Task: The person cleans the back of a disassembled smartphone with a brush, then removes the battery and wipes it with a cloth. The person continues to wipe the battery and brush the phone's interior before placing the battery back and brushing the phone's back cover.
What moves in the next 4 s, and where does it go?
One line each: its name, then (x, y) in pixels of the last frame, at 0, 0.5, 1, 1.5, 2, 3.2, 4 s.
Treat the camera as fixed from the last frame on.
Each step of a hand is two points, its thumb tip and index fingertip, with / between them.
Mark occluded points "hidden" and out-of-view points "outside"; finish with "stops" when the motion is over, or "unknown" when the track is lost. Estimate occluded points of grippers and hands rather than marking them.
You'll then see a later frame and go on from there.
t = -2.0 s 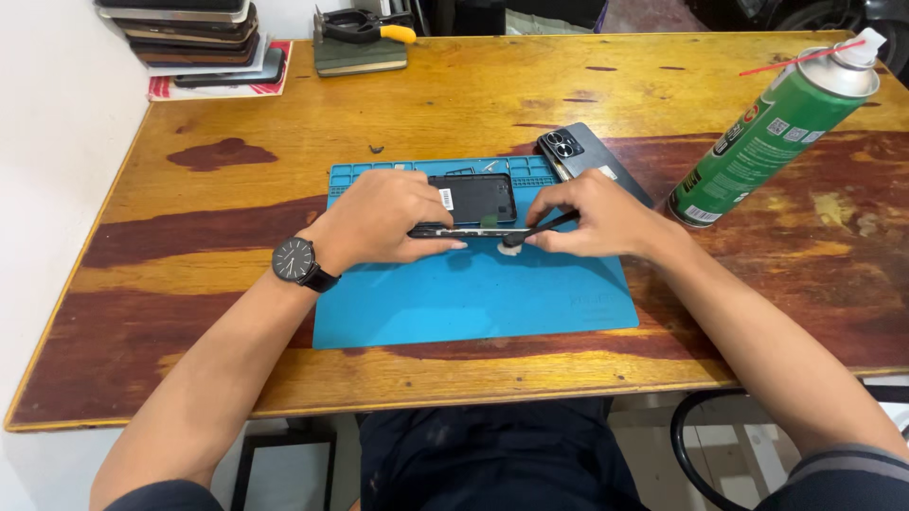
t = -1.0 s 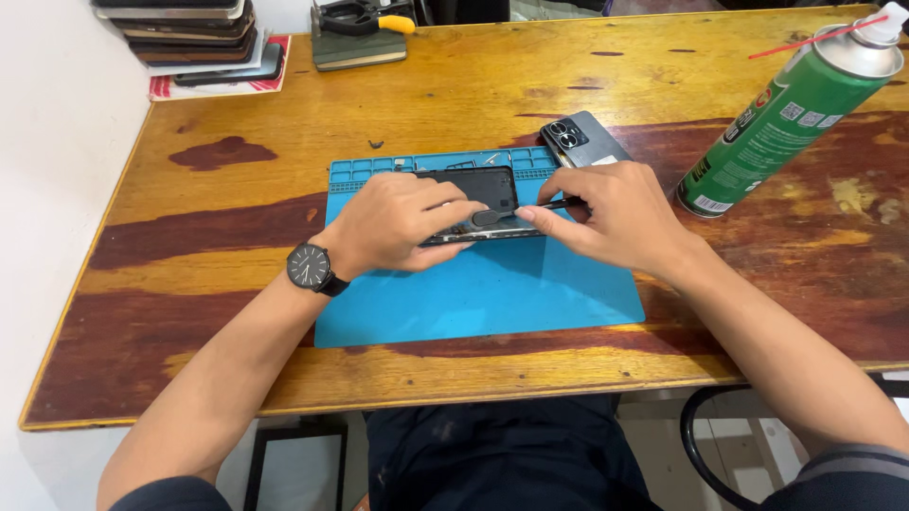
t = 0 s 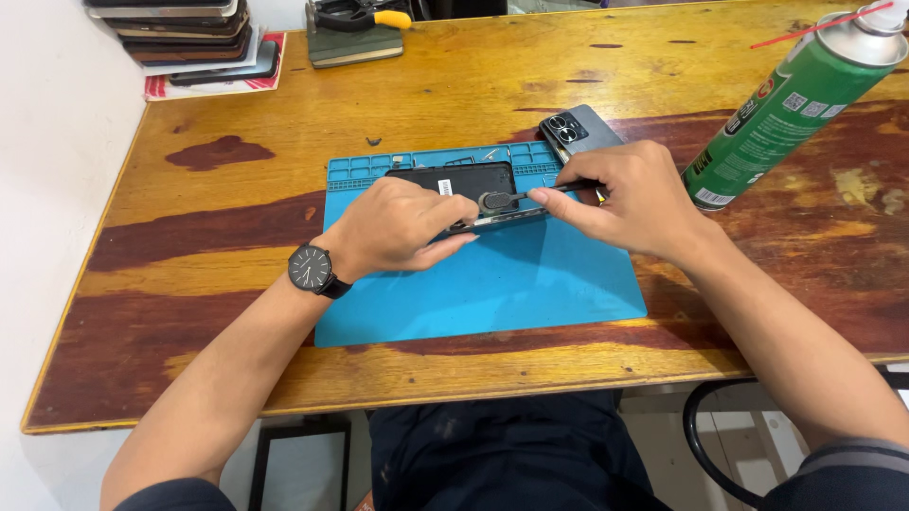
black cleaning brush: (537, 193) (549, 207) (549, 207) (546, 205) (586, 140) (517, 266) (510, 269)
opened smartphone body: (497, 220) (488, 226) (488, 225) (488, 224) (495, 219) (487, 222) (480, 228)
right hand: (540, 198)/(565, 186) (541, 221)/(580, 199) (543, 222)/(582, 198) (539, 217)/(580, 196) (570, 143)/(602, 144) (543, 238)/(494, 224) (538, 237)/(489, 227)

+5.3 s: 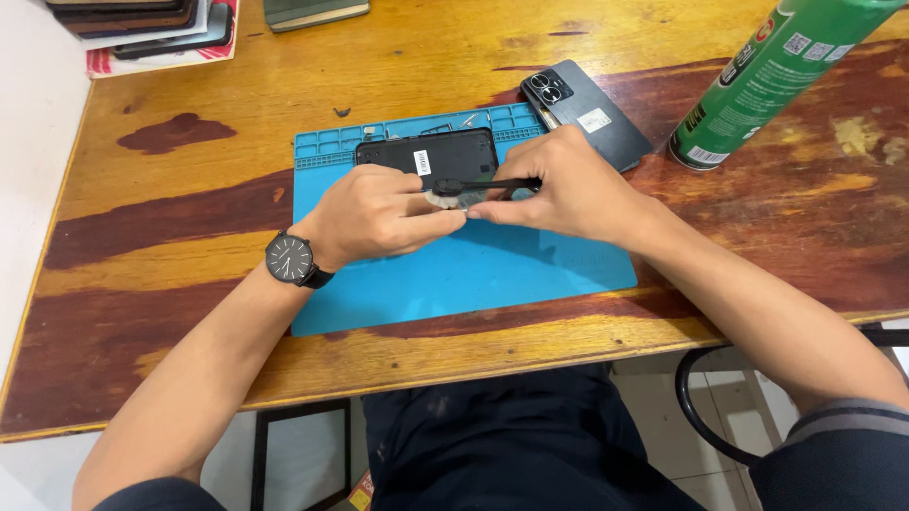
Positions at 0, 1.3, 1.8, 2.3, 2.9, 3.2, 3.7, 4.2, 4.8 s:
black cleaning brush: (494, 185) (495, 180) (488, 184) (490, 185) (484, 192) (485, 192) (481, 191) (475, 193) (484, 190)

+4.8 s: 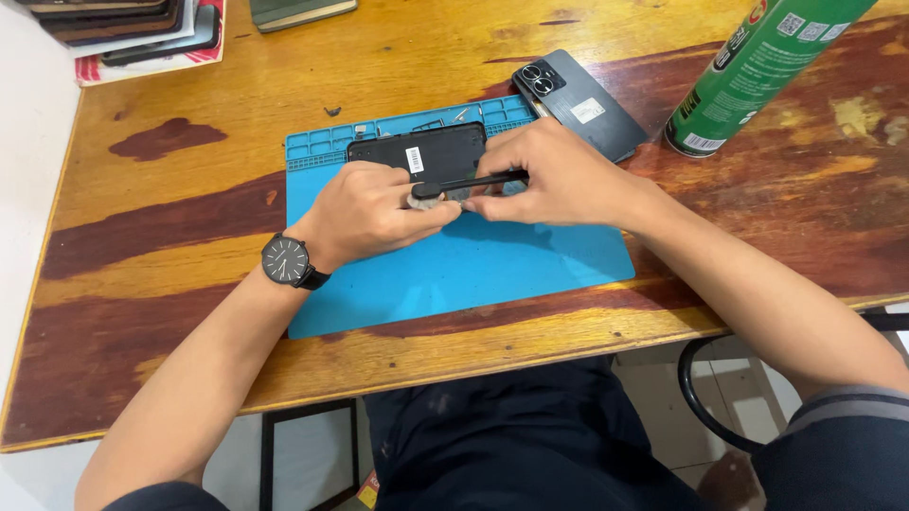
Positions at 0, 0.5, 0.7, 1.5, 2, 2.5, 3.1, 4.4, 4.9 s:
black cleaning brush: (474, 182) (483, 173) (508, 174) (571, 150) (508, 169) (490, 166) (544, 130) (504, 253) (526, 199)
opened smartphone body: (462, 197) (470, 201) (472, 206) (471, 218) (480, 218) (476, 215) (467, 223) stops
white battery with yellow edges: hidden (480, 200) (487, 203) (486, 214) (492, 215) (488, 209) (453, 143) (468, 203) (495, 143)
left hand: (442, 212)/(449, 209) (447, 213)/(446, 205) (447, 228)/(445, 211) (453, 268)/(461, 182) (462, 264)/(455, 172) (458, 267)/(438, 193) (431, 146)/(428, 137) (418, 188)/(408, 197) (430, 150)/(460, 131)
right hand: (478, 209)/(476, 191) (477, 194)/(487, 186) (516, 240)/(500, 190) (537, 179)/(557, 162) (501, 201)/(504, 165) (513, 173)/(497, 155) (510, 137)/(506, 112) (500, 200)/(526, 191) (503, 171)/(549, 158)

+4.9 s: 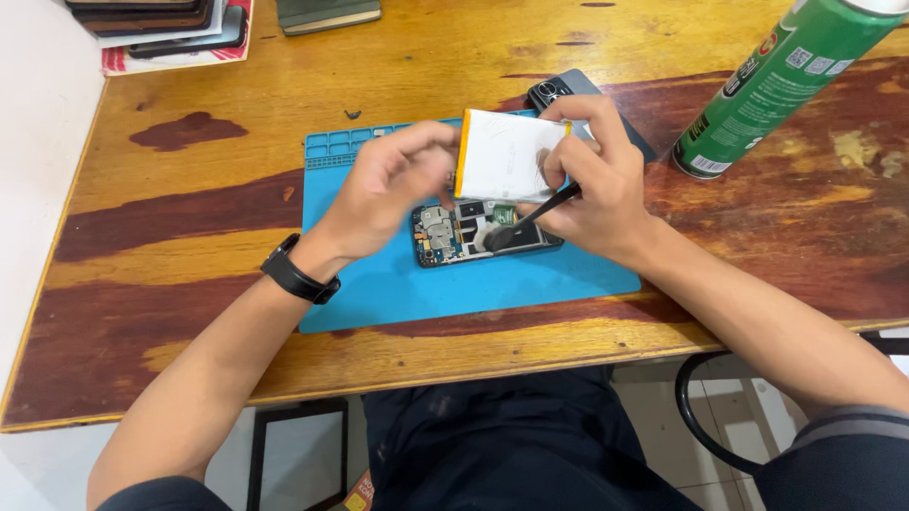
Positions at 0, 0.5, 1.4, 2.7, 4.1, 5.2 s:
black cleaning brush: (540, 212) (553, 109) (534, 135) (544, 137) stops
white battery with yellow edges: (511, 156) (369, 95) (461, 217) (483, 263) (484, 229) (469, 240)
left hand: (452, 160)/(479, 144) (323, 57)/(354, 83) (460, 178)/(467, 166) (492, 234)/(512, 231) (465, 192)/(491, 173) (460, 188)/(442, 229)
right hand: (517, 184)/(562, 173) (556, 93)/(576, 96) (550, 150)/(545, 144) (555, 228)/(547, 230) (505, 196)/(497, 183) (483, 222)/(486, 213)

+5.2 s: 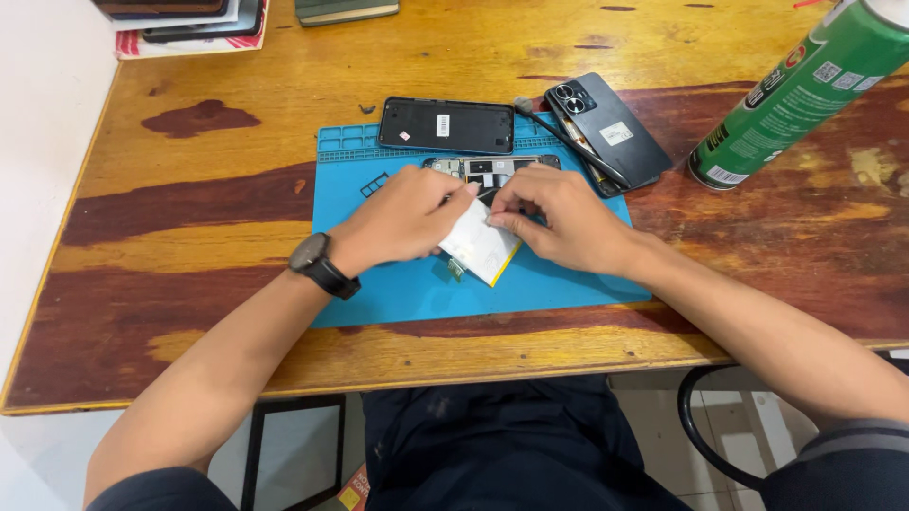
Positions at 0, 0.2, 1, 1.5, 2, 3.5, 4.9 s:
white battery with yellow edges: (479, 241) (484, 219) (501, 215) stops
left hand: (472, 188)/(452, 228) (473, 176)/(464, 209) (484, 190)/(467, 203) (485, 189)/(469, 199) (489, 198)/(471, 204) (490, 227)/(472, 205) (492, 228)/(464, 208)
right hand: (494, 223)/(497, 214) (492, 224)/(496, 215) (509, 212)/(503, 205) (505, 209)/(505, 206) (505, 219)/(505, 215) (501, 190)/(512, 182) (500, 201)/(501, 193)

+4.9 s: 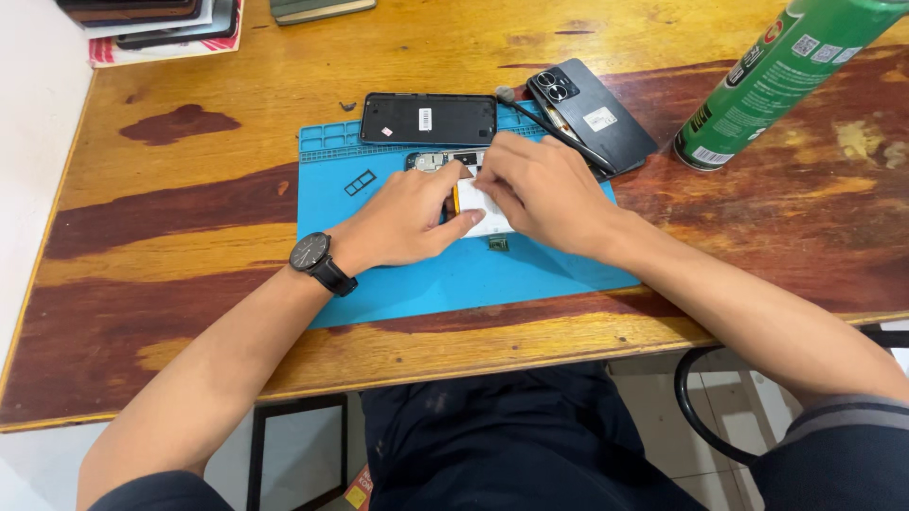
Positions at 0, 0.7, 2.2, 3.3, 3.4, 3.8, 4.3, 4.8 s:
left hand: (482, 218)/(453, 200) (480, 217)/(457, 194) (467, 187)/(456, 191) (470, 190)/(459, 192) (469, 191)/(459, 193) (478, 207)/(458, 194) (481, 231)/(463, 191) (483, 230)/(459, 194)
right hand: (489, 191)/(489, 183) (490, 190)/(493, 182) (488, 209)/(484, 207) (497, 210)/(490, 210) (495, 221)/(489, 216) (499, 217)/(496, 216) (523, 223)/(520, 224) (530, 211)/(528, 214)

